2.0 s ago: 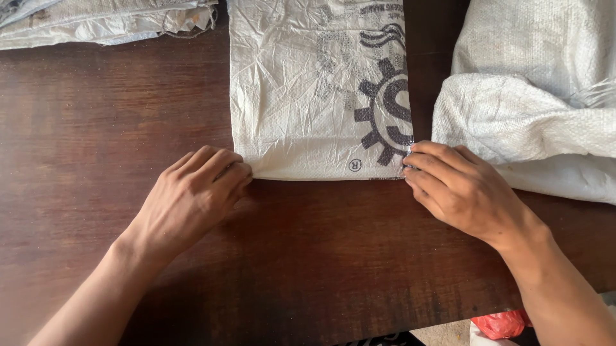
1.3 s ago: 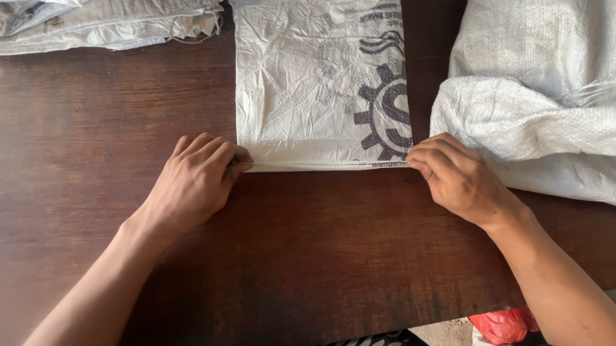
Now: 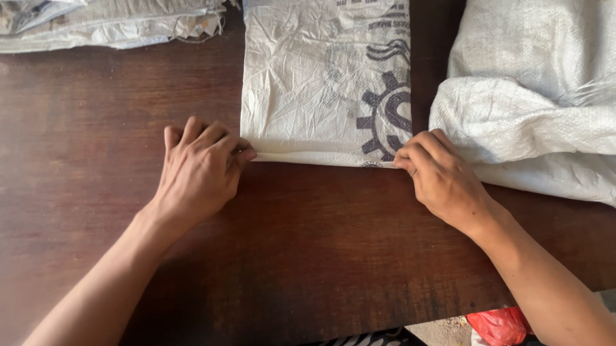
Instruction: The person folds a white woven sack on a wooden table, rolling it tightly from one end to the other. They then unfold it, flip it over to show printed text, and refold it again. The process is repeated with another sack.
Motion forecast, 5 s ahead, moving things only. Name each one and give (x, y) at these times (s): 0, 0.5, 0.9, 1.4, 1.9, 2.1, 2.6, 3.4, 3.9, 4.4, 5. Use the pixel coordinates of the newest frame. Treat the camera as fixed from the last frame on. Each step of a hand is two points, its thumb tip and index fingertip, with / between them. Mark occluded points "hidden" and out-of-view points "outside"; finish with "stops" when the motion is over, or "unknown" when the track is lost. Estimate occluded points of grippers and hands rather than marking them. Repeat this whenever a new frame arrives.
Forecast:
left hand: (250, 156)/(242, 151) (255, 146)/(235, 147) (256, 149)/(235, 144) (262, 169)/(263, 148) (249, 143)/(246, 146) (253, 142)/(242, 146) (241, 149)/(245, 138) (252, 134)/(230, 141) (248, 137)/(240, 126) (247, 140)/(238, 137) (252, 136)/(226, 138)
right hand: (399, 163)/(402, 160) (399, 155)/(403, 150) (392, 158)/(401, 146) (392, 174)/(392, 156) (398, 154)/(404, 149) (398, 157)/(406, 148) (398, 157)/(403, 147) (404, 148)/(410, 142) (397, 156)/(403, 141) (404, 151)/(408, 150) (398, 154)/(404, 143)

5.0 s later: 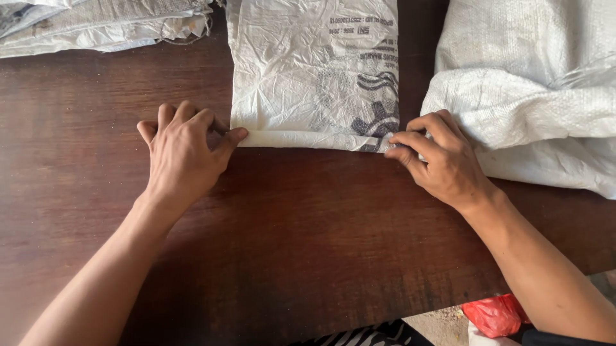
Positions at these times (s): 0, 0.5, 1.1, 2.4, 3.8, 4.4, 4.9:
white woven sack with gear logo: (315, 76) (314, 71) (307, 71) (303, 72) (303, 72) (306, 71) (303, 64)
left hand: (244, 136)/(219, 138) (242, 152)/(236, 134) (229, 128)/(221, 130) (229, 122)/(221, 120) (228, 123)/(217, 127) (233, 142)/(236, 128) (236, 146)/(236, 126)
right hand: (388, 151)/(394, 139) (387, 150)/(391, 139) (379, 152)/(386, 136) (379, 145)/(385, 126) (381, 145)/(383, 132) (384, 143)/(385, 138) (368, 154)/(374, 134)

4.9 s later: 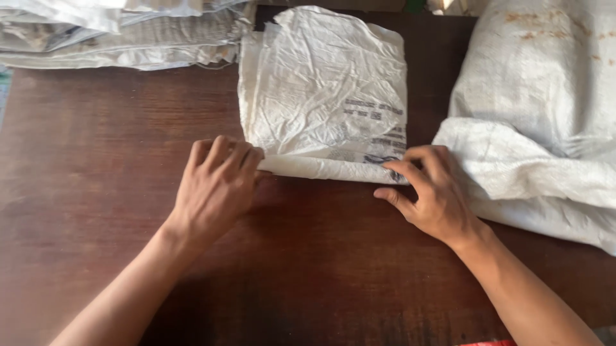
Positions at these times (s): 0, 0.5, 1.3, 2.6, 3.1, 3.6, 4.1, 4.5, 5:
white woven sack with gear logo: (323, 99) (319, 110) (328, 111) (316, 102) (320, 110) (321, 113) (325, 113) (323, 115) (317, 113)
left hand: (252, 171)/(254, 151) (300, 181)/(300, 155) (305, 165)/(309, 152) (291, 168)/(292, 145) (307, 184)/(290, 148) (309, 183)/(287, 152) (305, 170)/(293, 149) (306, 175)/(295, 152) (310, 171)/(287, 146)
right hand: (380, 188)/(387, 169) (375, 187)/(382, 170) (340, 187)/(348, 165) (344, 189)/(357, 157) (349, 174)/(356, 163) (354, 191)/(354, 159) (362, 171)/(363, 170) (359, 166)/(362, 160) (350, 186)/(354, 159)

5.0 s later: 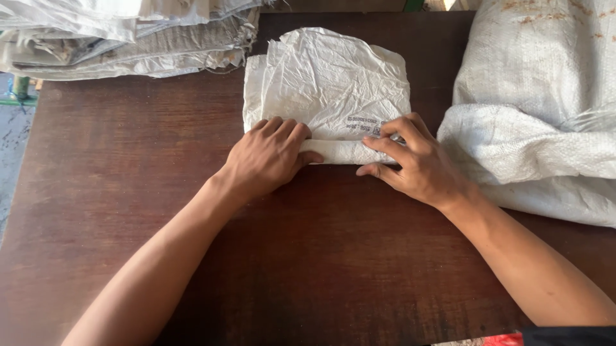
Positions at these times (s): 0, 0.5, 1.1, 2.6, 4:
white woven sack with gear logo: (326, 101) (324, 105) (327, 104) (334, 118) (329, 121)
left hand: (321, 158)/(299, 136) (323, 156)/(300, 139) (322, 173)/(316, 134) (328, 171)/(307, 137) (319, 173)/(303, 139)

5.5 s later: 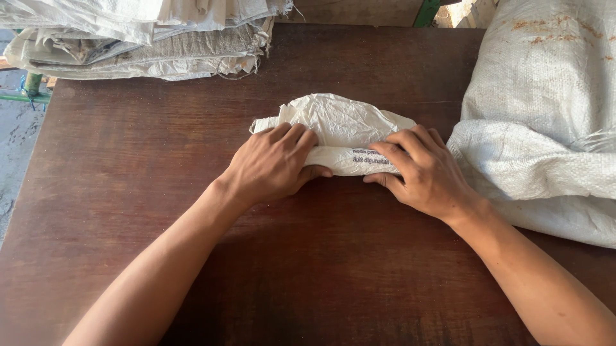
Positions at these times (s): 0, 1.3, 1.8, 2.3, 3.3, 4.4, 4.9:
white woven sack with gear logo: (335, 138) (338, 153) (338, 151) (336, 152) (339, 161) (340, 162) (341, 165)
left hand: (331, 173)/(306, 143) (329, 191)/(318, 141) (327, 169)/(322, 137) (328, 165)/(315, 134) (331, 180)/(308, 136) (329, 188)/(311, 135) (332, 189)/(308, 143)
right hand: (368, 184)/(372, 148) (368, 188)/(375, 160) (371, 163)/(366, 143) (365, 180)/(372, 141) (366, 186)/(377, 147) (368, 185)/(372, 148) (374, 182)/(378, 152)

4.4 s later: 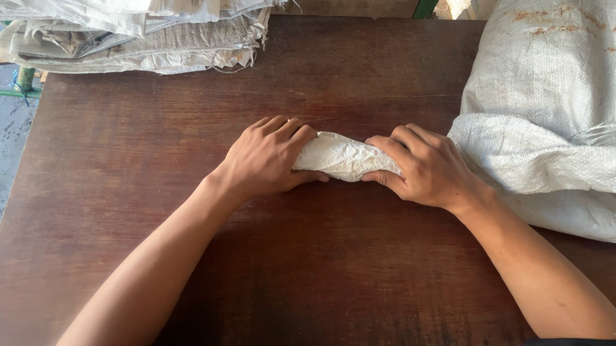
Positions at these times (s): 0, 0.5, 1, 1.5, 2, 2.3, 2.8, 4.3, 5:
left hand: (327, 184)/(309, 131) (330, 185)/(306, 139) (327, 186)/(311, 136) (330, 184)/(309, 140) (326, 170)/(314, 133) (325, 172)/(315, 141) (329, 192)/(315, 142) (304, 159)/(334, 136) (316, 163)/(339, 152)
right hand: (366, 181)/(371, 143) (372, 178)/(376, 147) (379, 178)/(375, 154) (374, 186)/(369, 139) (381, 159)/(366, 147) (380, 163)/(370, 157) (374, 173)/(368, 154) (379, 159)/(362, 145) (377, 157)/(362, 148)

